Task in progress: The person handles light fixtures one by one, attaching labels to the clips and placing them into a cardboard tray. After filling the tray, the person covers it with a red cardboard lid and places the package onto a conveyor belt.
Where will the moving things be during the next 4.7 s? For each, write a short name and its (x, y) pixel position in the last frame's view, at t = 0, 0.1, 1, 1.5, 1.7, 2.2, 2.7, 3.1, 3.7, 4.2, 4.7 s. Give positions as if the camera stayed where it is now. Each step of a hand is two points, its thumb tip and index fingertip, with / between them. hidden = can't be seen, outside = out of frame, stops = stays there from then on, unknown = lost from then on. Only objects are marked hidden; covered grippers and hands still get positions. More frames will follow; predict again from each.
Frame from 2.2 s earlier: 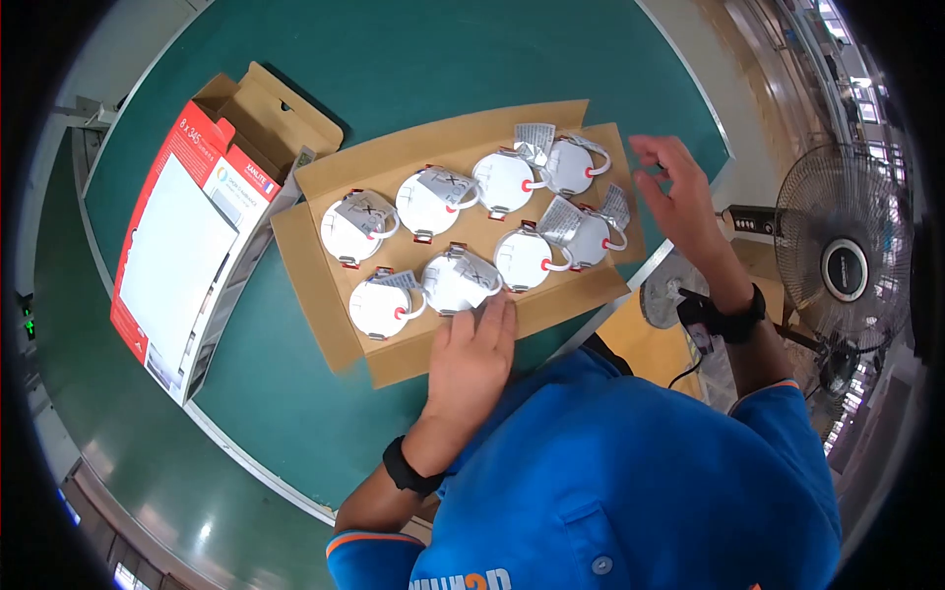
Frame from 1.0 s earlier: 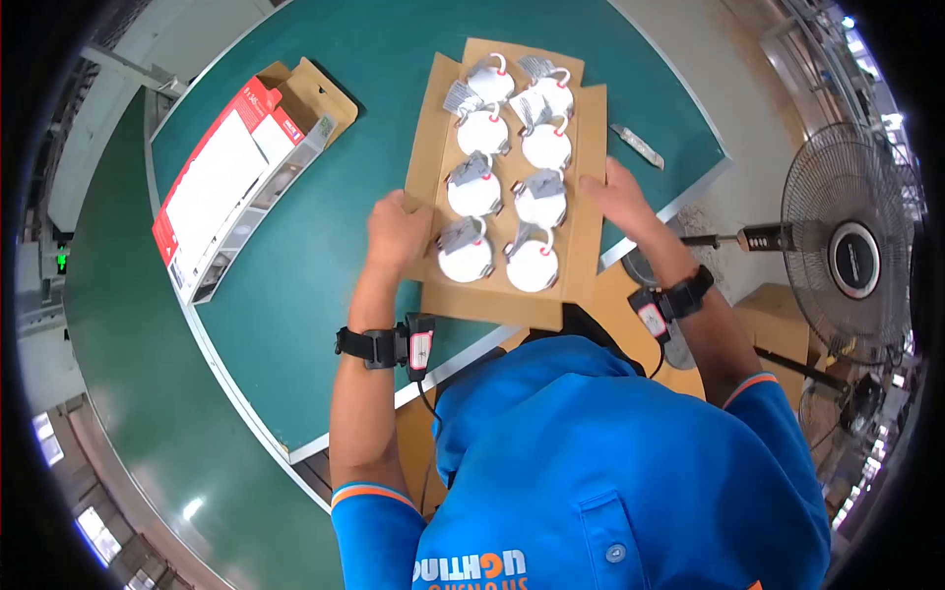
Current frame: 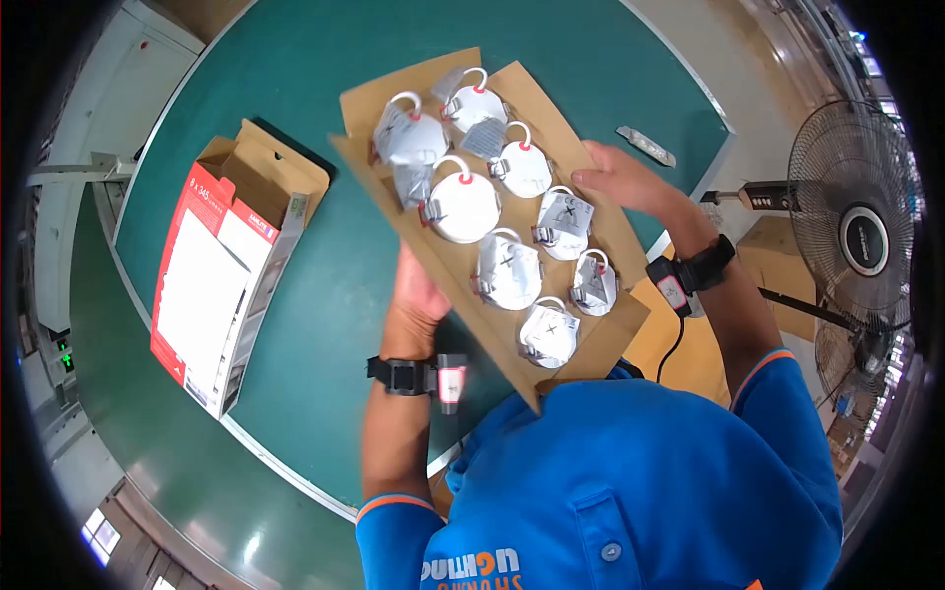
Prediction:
cardboard tray of downlights: (502, 218) (498, 216) (517, 217) (526, 214) (527, 215) (529, 216) (530, 221) (531, 222) (530, 228) (510, 224) (442, 253)
white round downlight: (523, 168) (519, 167) (549, 175) (557, 176) (554, 177) (563, 176) (563, 186) (564, 186) (561, 194) (541, 191) (547, 217)
left hand: (395, 212)/(453, 199) (403, 220)/(455, 204) (449, 218)/(484, 212) (407, 203)/(476, 185) (406, 233)/(469, 207) (437, 233)/(470, 217) (430, 235)/(465, 214) (430, 238)/(465, 216) (431, 246)/(462, 220) (392, 251)/(414, 233) (376, 243)/(383, 220)
right hand: (574, 175)/(569, 153) (575, 178)/(573, 160) (549, 208)/(539, 172) (567, 199)/(559, 166) (570, 184)/(562, 158) (576, 161)/(579, 132) (574, 180)/(566, 144) (576, 178)/(568, 149) (574, 186)/(580, 176) (638, 186)/(636, 180) (551, 186)/(545, 169)

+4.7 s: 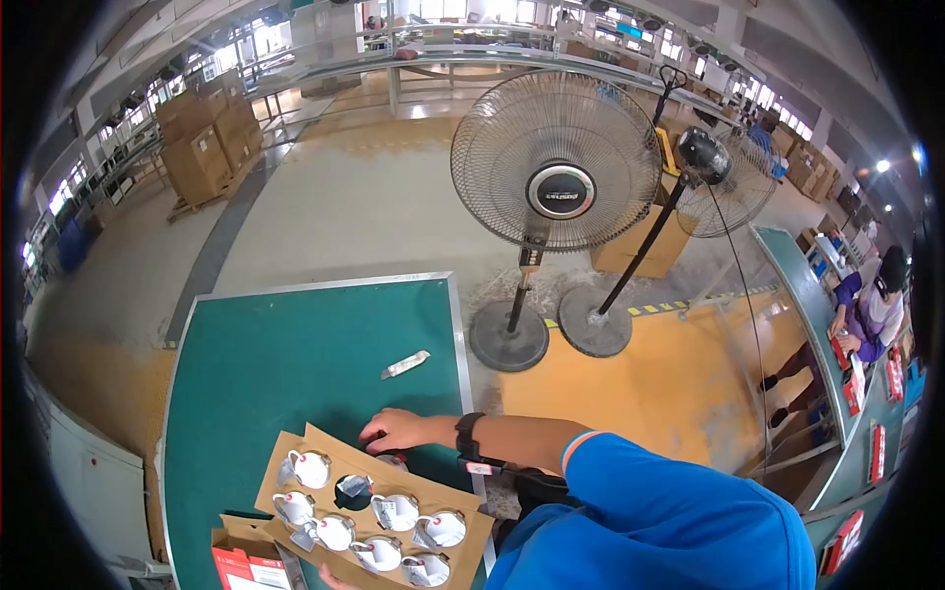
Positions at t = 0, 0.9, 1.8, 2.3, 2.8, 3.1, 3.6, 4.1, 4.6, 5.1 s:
white round downlight: (387, 463) (509, 417) (747, 386) (751, 383) (751, 387) (746, 392) (761, 386) (743, 381) (740, 384) (762, 382)
left hand: (330, 537)/(330, 525) (384, 483)/(371, 472) (741, 392)/(736, 359) (738, 384)/(749, 360) (740, 379)/(745, 370) (733, 376)/(736, 374) (754, 381)/(746, 374) (738, 374)/(734, 371) (734, 380)/(730, 376) (757, 374)/(759, 372)
right hand: (369, 450)/(365, 443) (508, 403)/(507, 395) (753, 395)/(758, 377) (740, 393)/(749, 370) (746, 392)/(759, 372) (747, 399)/(763, 372) (763, 395)/(778, 374) (744, 392)/(761, 366) (742, 395)/(756, 367) (753, 389)/(752, 370)

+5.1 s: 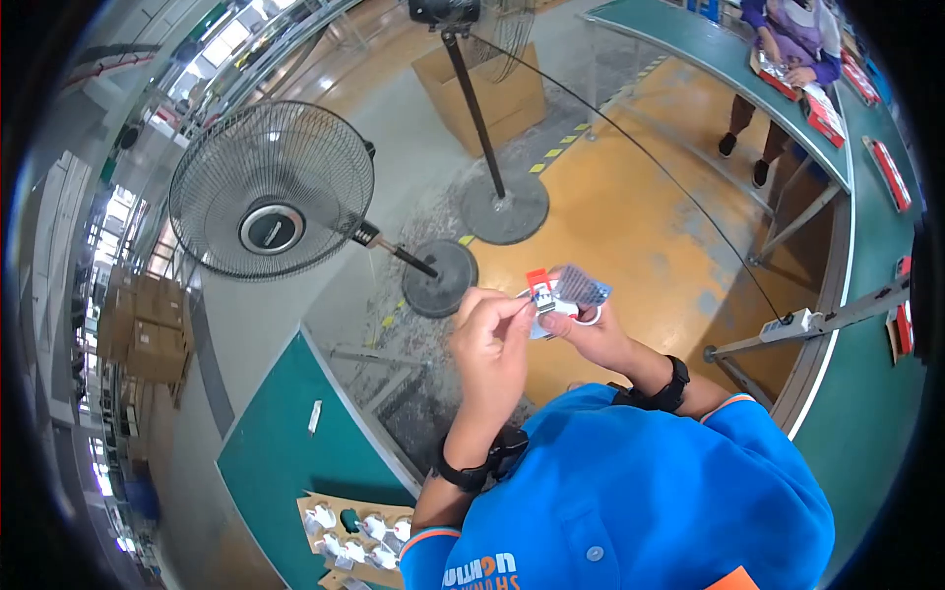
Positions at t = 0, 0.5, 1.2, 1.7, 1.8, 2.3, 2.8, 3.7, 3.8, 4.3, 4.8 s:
white round downlight: (558, 304) (537, 314) (564, 328) (519, 328) (514, 328) (501, 311) (490, 324) (387, 506) (384, 525) (386, 577) (327, 546)
left hand: (527, 308)/(527, 304) (507, 334)/(504, 337) (538, 343)/(530, 332) (496, 339)/(484, 341) (487, 339)/(476, 341) (471, 323)/(460, 309) (471, 345)/(466, 335) (402, 510)/(352, 525) (397, 529)/(354, 542) (393, 577)/(379, 578) (334, 554)/(327, 558)
right hand: (543, 324)/(538, 287) (515, 341)/(517, 309) (535, 340)/(531, 303) (514, 339)/(505, 300) (512, 335)/(500, 298) (492, 327)/(491, 299) (485, 340)/(484, 311) (406, 505)/(382, 489) (402, 523)/(377, 510) (400, 563)/(368, 571) (343, 543)/(324, 529)

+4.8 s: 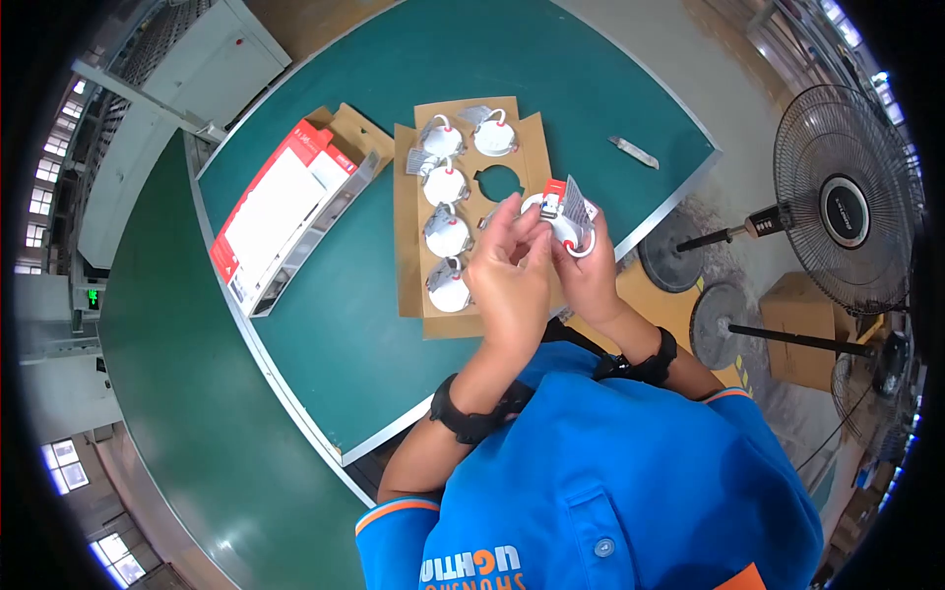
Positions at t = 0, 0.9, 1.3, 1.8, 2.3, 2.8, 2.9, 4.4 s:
white round downlight: (558, 221) (549, 212) (604, 192) (598, 194) (514, 172) (508, 176) (508, 177) (501, 179)
left hand: (541, 231)/(513, 201) (510, 237)/(487, 198) (425, 273)/(413, 266) (410, 265)/(413, 258) (405, 257)/(412, 252) (411, 263)/(417, 254) (411, 262)/(417, 256) (410, 276)/(409, 262)
right hand: (546, 236)/(564, 198) (551, 229)/(561, 185) (607, 195)/(608, 182) (609, 193)/(598, 190) (551, 181)/(542, 187) (547, 181)/(539, 169) (560, 156)/(556, 151) (494, 163)/(490, 160)

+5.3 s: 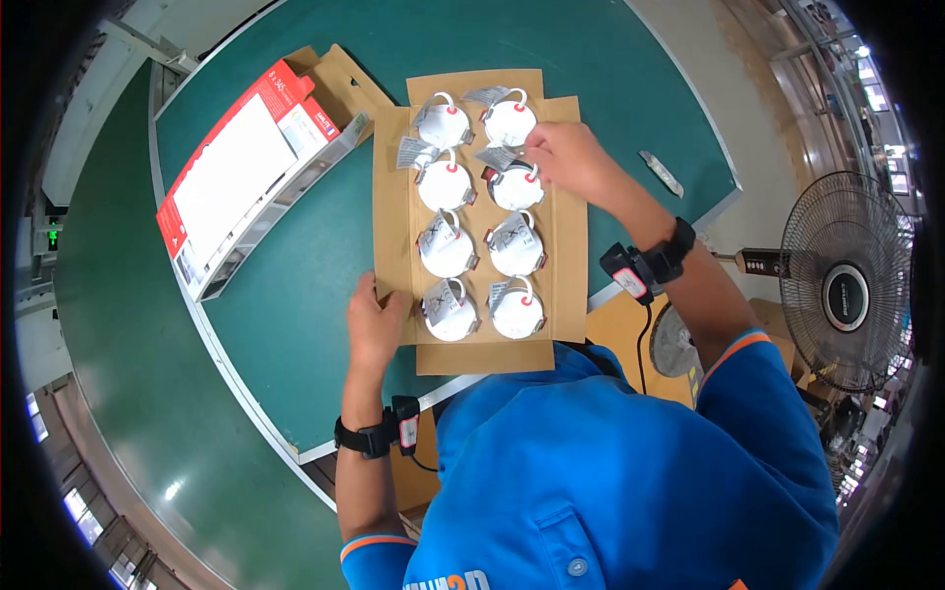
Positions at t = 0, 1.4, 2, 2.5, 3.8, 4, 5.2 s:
white round downlight: (517, 186) (514, 199) stops
left hand: (399, 293)/(389, 273) (530, 269)/(519, 221) (519, 261)/(505, 227) (523, 258)/(500, 227) (509, 259)/(489, 231) (510, 260)/(488, 230) (522, 270)/(495, 238)
right hand: (529, 154)/(533, 154) (549, 207)/(545, 209) (546, 211)/(552, 218) (560, 199)/(577, 199) (477, 189)/(479, 182) (480, 187)/(481, 181) (483, 191)/(492, 182)

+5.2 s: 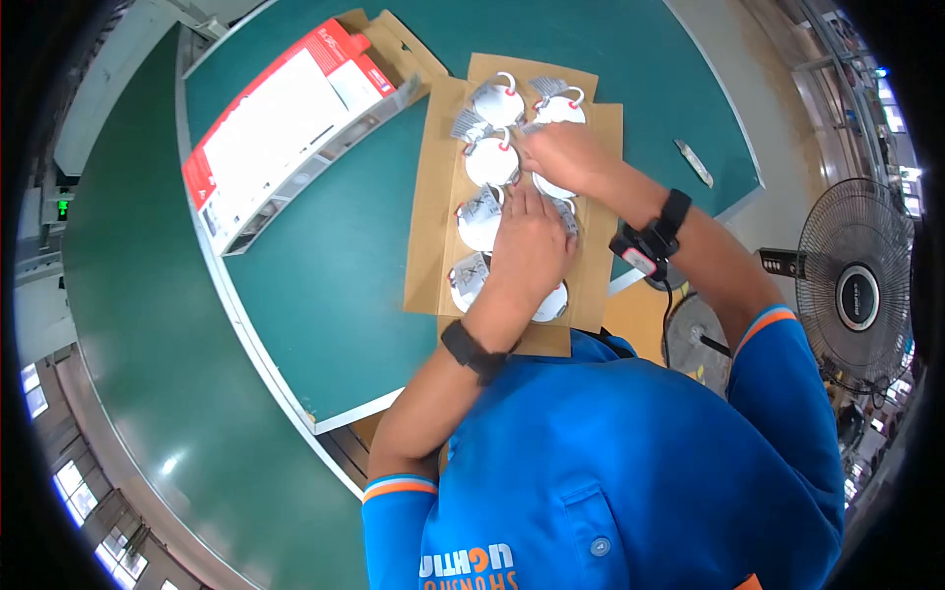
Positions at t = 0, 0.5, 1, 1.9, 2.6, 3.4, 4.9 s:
cardboard tray of downlights: (517, 199) (519, 198) (536, 189) stops
white round downlight: (555, 176) (559, 174) (569, 156) (567, 157) (569, 157) (565, 151) (565, 149)
left hand: (567, 238)/(543, 205) (413, 293)/(405, 282) (473, 290)/(474, 287) stops
right hand: (532, 161)/(540, 153) (615, 208)/(612, 201) (617, 283)/(616, 274) (597, 293)/(593, 286) (587, 292)/(592, 283) (589, 285)/(592, 284) (612, 199)/(606, 196)

